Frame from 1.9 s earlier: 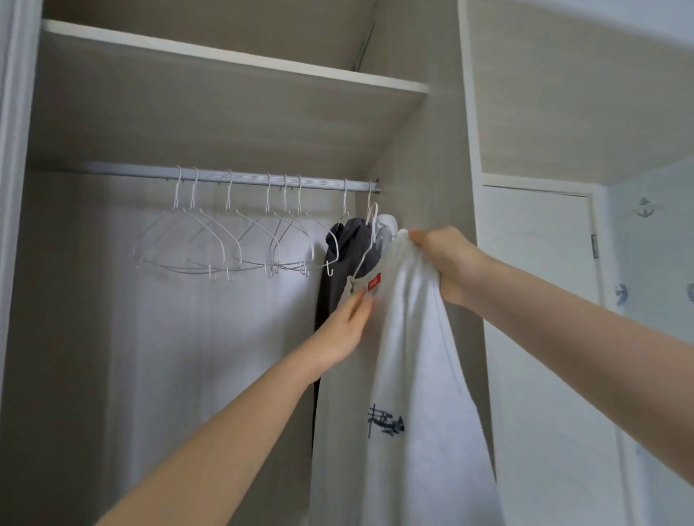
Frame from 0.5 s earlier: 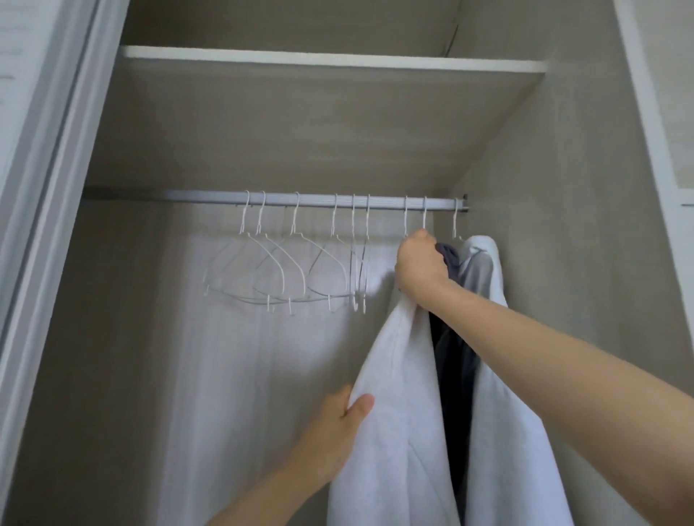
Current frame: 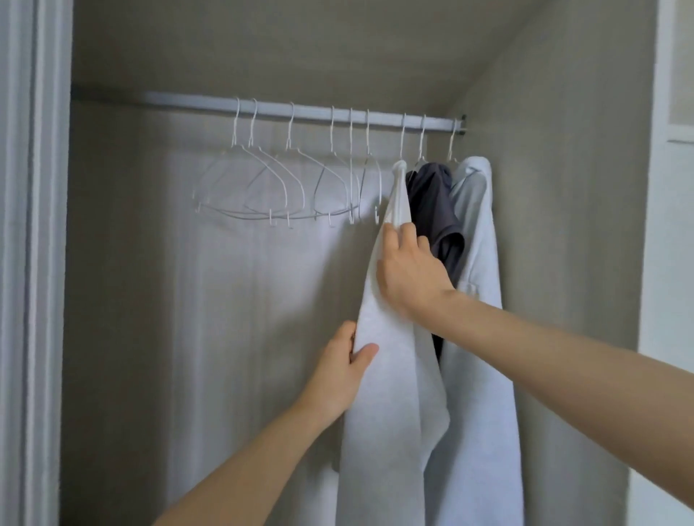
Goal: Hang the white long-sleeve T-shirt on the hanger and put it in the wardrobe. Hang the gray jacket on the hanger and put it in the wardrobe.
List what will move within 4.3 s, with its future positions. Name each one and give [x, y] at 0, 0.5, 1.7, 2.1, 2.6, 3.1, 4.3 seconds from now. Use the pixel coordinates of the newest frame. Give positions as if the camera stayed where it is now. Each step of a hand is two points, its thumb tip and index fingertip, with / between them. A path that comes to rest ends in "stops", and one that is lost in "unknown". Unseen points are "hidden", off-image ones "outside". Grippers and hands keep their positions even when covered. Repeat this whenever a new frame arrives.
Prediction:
white long-sleeve T-shirt: [390, 374] [423, 347] stops
left hand: [373, 346]/[369, 347] [364, 464]/[384, 462] unknown
right hand: [390, 260]/[392, 224] [384, 424]/[392, 356] unknown

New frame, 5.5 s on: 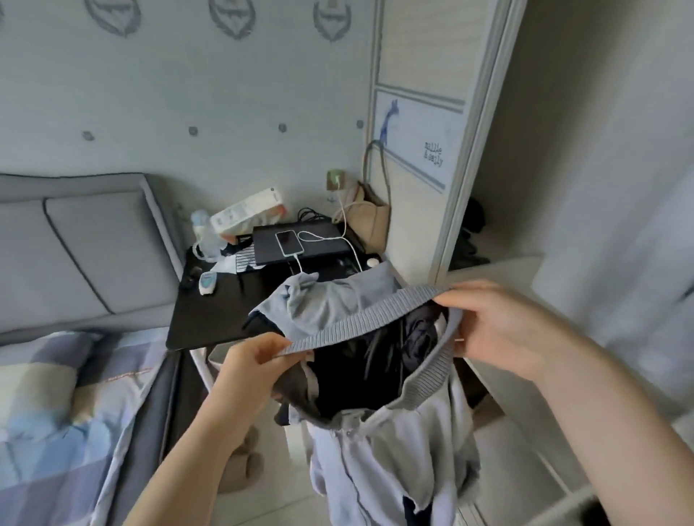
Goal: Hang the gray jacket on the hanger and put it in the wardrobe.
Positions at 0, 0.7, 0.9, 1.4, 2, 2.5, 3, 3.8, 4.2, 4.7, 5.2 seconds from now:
gray jacket with ribbed collar: [380, 434] [465, 343] [474, 305] [526, 186] [555, 69] [573, 57] [568, 65] [524, 142] [493, 194] [478, 199] [510, 154]
white wire hanger: hidden hidden hidden outside outside outside outside outside [663, 50] [593, 60] [572, 131]
left hand: [301, 354]/[304, 361] [439, 259]/[450, 281] [458, 214]/[472, 231] [532, 88]/[540, 83] outside outside outside [569, 59]/[559, 68] [533, 111]/[520, 120] [518, 116]/[512, 131] [573, 46]/[593, 50]
right hand: [427, 304]/[418, 301] [558, 245]/[550, 255] [576, 232]/[564, 245] [632, 148]/[642, 149] outside outside outside outside [679, 25]/[673, 35] [652, 25]/[638, 40] [582, 129]/[576, 138]

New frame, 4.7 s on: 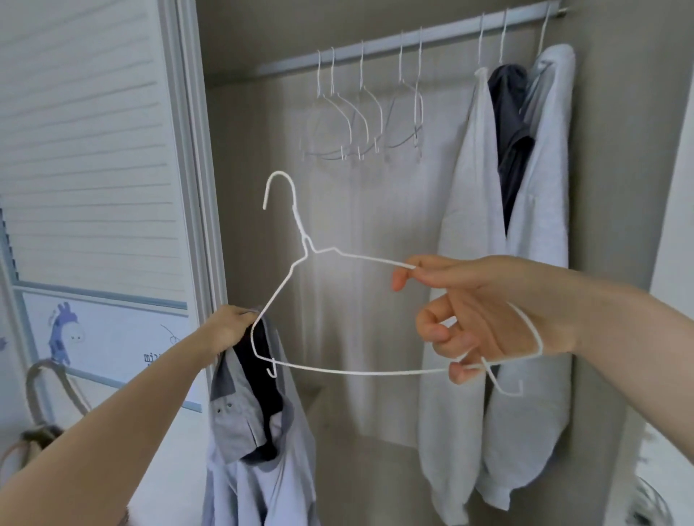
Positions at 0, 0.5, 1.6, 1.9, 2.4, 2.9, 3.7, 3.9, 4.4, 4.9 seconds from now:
gray jacket with ribbed collar: [260, 439] [299, 415] [265, 452] [270, 440] [335, 442] [341, 426] [353, 402] [394, 363] [479, 316] [477, 295]
white wire hanger: [363, 309] [347, 349] [338, 272] [259, 296] [326, 286] [323, 248] [321, 247] [358, 218] [465, 150] [455, 106]
left hand: [258, 315]/[259, 331] [296, 259]/[318, 262] [260, 204]/[260, 234] [212, 255]/[186, 287] [332, 253]/[301, 278] [242, 246]/[206, 284] [256, 268]/[251, 290] [305, 244]/[302, 268] [469, 232]/[457, 201] [537, 299]/[483, 196]
right hand: [409, 276]/[398, 285] [359, 350]/[357, 360] [363, 480]/[327, 409] [411, 398]/[415, 392] [376, 270]/[374, 274] [421, 261]/[424, 257] [453, 289]/[424, 299] [463, 233]/[438, 257] [523, 147]/[507, 169] [485, 129]/[493, 150]

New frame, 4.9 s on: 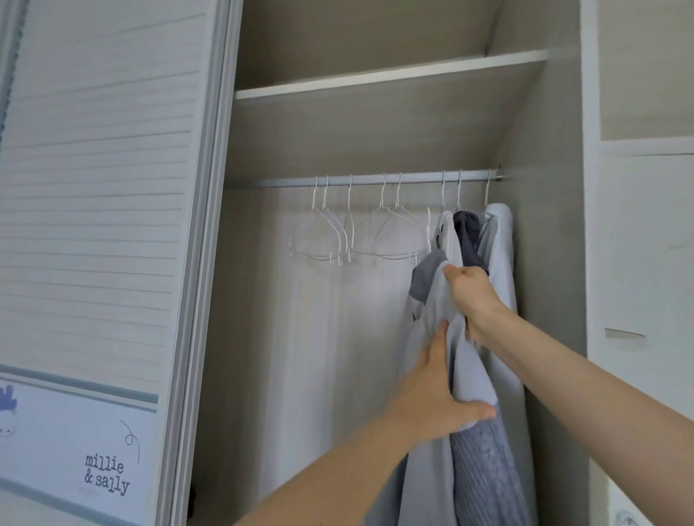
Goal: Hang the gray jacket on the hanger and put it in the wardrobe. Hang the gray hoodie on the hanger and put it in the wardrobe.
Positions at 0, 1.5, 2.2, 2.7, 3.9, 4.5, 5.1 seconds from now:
gray jacket with ribbed collar: [450, 407] [385, 311] [389, 361] [387, 375] hidden hidden hidden
white wire hanger: [428, 252] [410, 205] [413, 214] [413, 214] hidden hidden hidden
left hand: [500, 413]/[451, 316] [365, 291]/[363, 308] [369, 377]/[368, 334] [335, 464]/[332, 439] unknown
right hand: [449, 264]/[456, 282] [403, 220]/[407, 219] [384, 292]/[392, 273] [368, 411]/[375, 374] unknown

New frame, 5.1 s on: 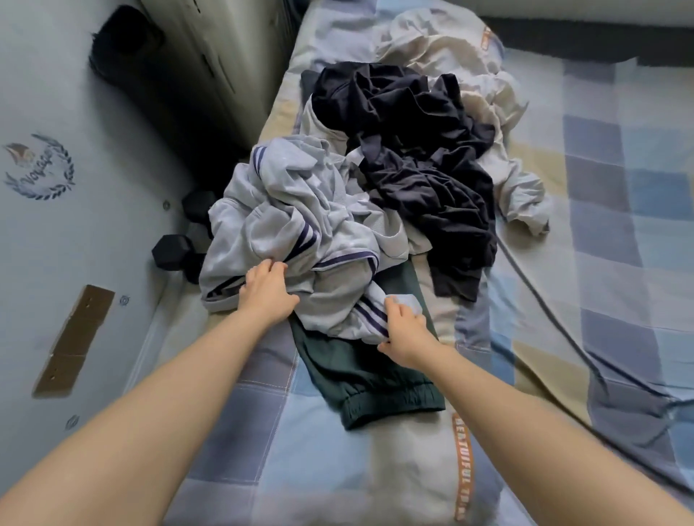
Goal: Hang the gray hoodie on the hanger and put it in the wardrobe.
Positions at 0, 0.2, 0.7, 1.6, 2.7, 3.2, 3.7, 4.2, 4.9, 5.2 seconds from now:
gray zip hoodie with navy stripes: [304, 233] [297, 237] [310, 263] [433, 522] outside outside hidden hidden hidden hidden
left hand: [293, 296]/[281, 264] [322, 301]/[295, 272] [316, 298]/[281, 301] unknown
right hand: [384, 342]/[390, 306] [396, 343]/[395, 345] [531, 476]/[501, 491] outside unknown

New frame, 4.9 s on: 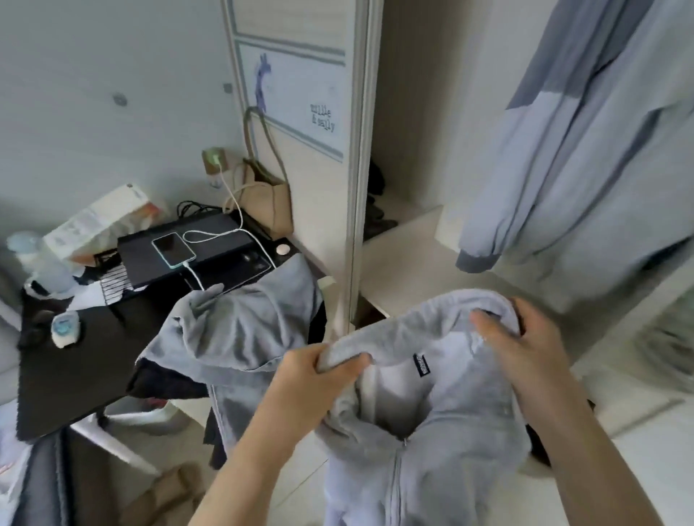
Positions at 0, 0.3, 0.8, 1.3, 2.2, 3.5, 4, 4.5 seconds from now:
gray zip hoodie with navy stripes: [423, 423] [398, 312] [390, 181] [410, 45] [447, 0] [447, 16] [439, 28] [425, 80]
left hand: [367, 359]/[345, 380] [352, 216]/[344, 245] [361, 62]/[347, 94] outside outside outside outside outside
right hand: [475, 314]/[478, 315] [495, 223]/[487, 223] [472, 111]/[473, 124] outside outside outside outside outside

